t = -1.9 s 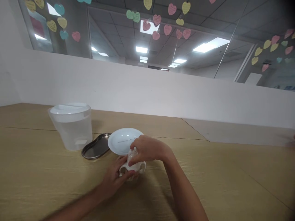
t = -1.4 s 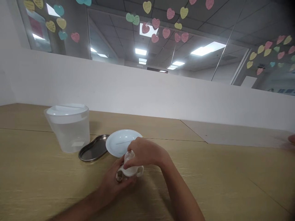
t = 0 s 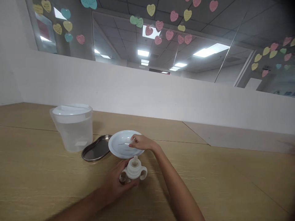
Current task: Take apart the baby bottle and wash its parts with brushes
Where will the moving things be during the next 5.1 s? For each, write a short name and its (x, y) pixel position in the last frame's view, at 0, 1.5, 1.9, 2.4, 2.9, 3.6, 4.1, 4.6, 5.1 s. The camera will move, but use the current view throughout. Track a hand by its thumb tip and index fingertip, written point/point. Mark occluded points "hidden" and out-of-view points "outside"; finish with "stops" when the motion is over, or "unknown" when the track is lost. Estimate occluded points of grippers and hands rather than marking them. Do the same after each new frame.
clear bottle cap: (133, 144) (127, 148) (127, 148) (127, 148) (127, 148) hidden hidden hidden hidden
white screw ring: (134, 167) (133, 168) (132, 169) (135, 168) (135, 167) (142, 144) (142, 125) (149, 120) (145, 121)
clear silicone nipple: (135, 161) hidden hidden (136, 162) (136, 161) (144, 137) (146, 120) (153, 118) (149, 118)
bottle straw with disc and weighted ball: hidden hidden hidden hidden hidden (139, 159) (137, 134) (128, 135) (133, 142)
left hand: (136, 181)/(135, 159) (135, 181)/(132, 156) (137, 180)/(136, 163) (138, 182)/(135, 155) (138, 184)/(136, 156) (133, 175)/(130, 152) (141, 128)/(142, 129) (134, 129)/(133, 135) (134, 142)/(134, 145)
right hand: (129, 147)/(131, 142) (122, 171)/(133, 162) (137, 174)/(128, 166) (141, 157)/(137, 163) (142, 155)/(134, 160) (147, 132)/(144, 134) (149, 115)/(147, 116) (155, 114)/(153, 115) (152, 114)/(150, 115)

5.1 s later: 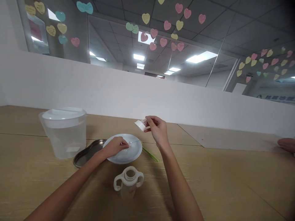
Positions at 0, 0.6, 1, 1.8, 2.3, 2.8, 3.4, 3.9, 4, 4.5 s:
white screw ring: (140, 125) (137, 128) (128, 129) (127, 129) (119, 126) (122, 127) (127, 134) (129, 141) (129, 139) (121, 129)
clear silicone nipple: (144, 122) (141, 124) (133, 128) (138, 131) (126, 126) (127, 128) (122, 136) (124, 142) (124, 141) (119, 128)
left hand: (130, 146)/(129, 149) (133, 146)/(133, 144) (129, 124)/(130, 118) (131, 138)/(131, 120) (123, 122)/(125, 117) (126, 129)/(127, 122) (130, 142)/(132, 126) (129, 147)/(138, 132) (128, 147)/(136, 129) (126, 139)/(125, 114)
right hand: (147, 118)/(145, 119) (144, 120)/(142, 121) (134, 125)/(135, 124) (132, 131)/(132, 129) (127, 130)/(122, 123) (129, 129)/(127, 129) (130, 132)/(132, 131) (132, 141)/(131, 135) (131, 141)/(130, 135) (129, 130)/(128, 129)

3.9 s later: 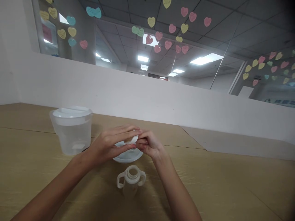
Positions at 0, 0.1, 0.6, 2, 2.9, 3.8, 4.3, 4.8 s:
white screw ring: (133, 139) (133, 138) (126, 128) (128, 128) (130, 143) (130, 154) stops
clear silicone nipple: (128, 141) (128, 139) (124, 127) hidden (124, 144) (122, 154) stops
left hand: (133, 146)/(142, 132) (132, 146)/(140, 128) (131, 138)/(130, 115) (131, 126)/(135, 123) (128, 138)/(130, 141) (111, 127)/(109, 129) unknown
right hand: (136, 140)/(135, 134) (135, 140)/(135, 134) (133, 130)/(132, 128) (128, 128)/(129, 124) (131, 142)/(131, 139) (132, 153)/(131, 150) (132, 151)/(132, 148) (134, 143)/(134, 141)

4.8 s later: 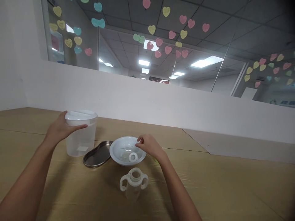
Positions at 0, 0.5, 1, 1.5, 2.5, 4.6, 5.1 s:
clear plastic pitcher with white lid: (82, 133) (96, 111) (115, 118) (117, 114) (132, 125) (83, 130) (83, 131)
left hand: (84, 126)/(74, 114) (101, 121)/(91, 101) (116, 129)/(122, 114) (115, 129)/(129, 121) (123, 141)/(130, 118) (87, 121)/(67, 110) unknown
right hand: (137, 145)/(137, 143) (146, 138)/(144, 137) (148, 136)/(147, 136) (148, 136)/(147, 135) (164, 128)/(163, 129) (157, 129)/(156, 130) (154, 131)/(153, 133)

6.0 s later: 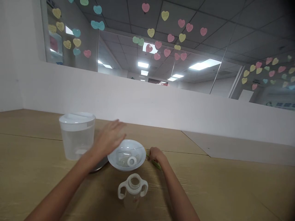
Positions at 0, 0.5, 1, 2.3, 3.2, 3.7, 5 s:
bottle straw with disc and weighted ball: hidden hidden hidden (123, 127) (121, 131) (122, 135) (129, 135)
yellow sponge brush with green handle: (153, 160) (161, 143) (160, 142) (134, 135) (132, 134) (132, 141) (133, 150)
left hand: (125, 134)/(126, 125) (127, 154)/(128, 155) (128, 156)/(133, 154) (123, 128)/(123, 132) (122, 129)/(121, 139) (123, 137)/(120, 139) (130, 135)/(129, 143)
right hand: (149, 161)/(151, 159) (162, 148)/(161, 146) (161, 147)/(160, 145) (141, 143)/(139, 147) (140, 143)/(138, 145) (140, 147)/(139, 151) (140, 153)/(141, 158)

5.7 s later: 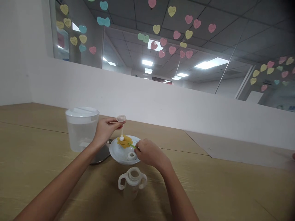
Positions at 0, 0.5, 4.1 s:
bottle straw with disc and weighted ball: (122, 127) (122, 128) (95, 157)
yellow sponge brush with green handle: (131, 145) (131, 144) (152, 138)
left hand: (125, 122)/(123, 122) (128, 125)/(124, 124) (129, 148)/(131, 148)
right hand: (138, 149)/(139, 153) (137, 148)/(139, 152) (160, 151)/(158, 158)

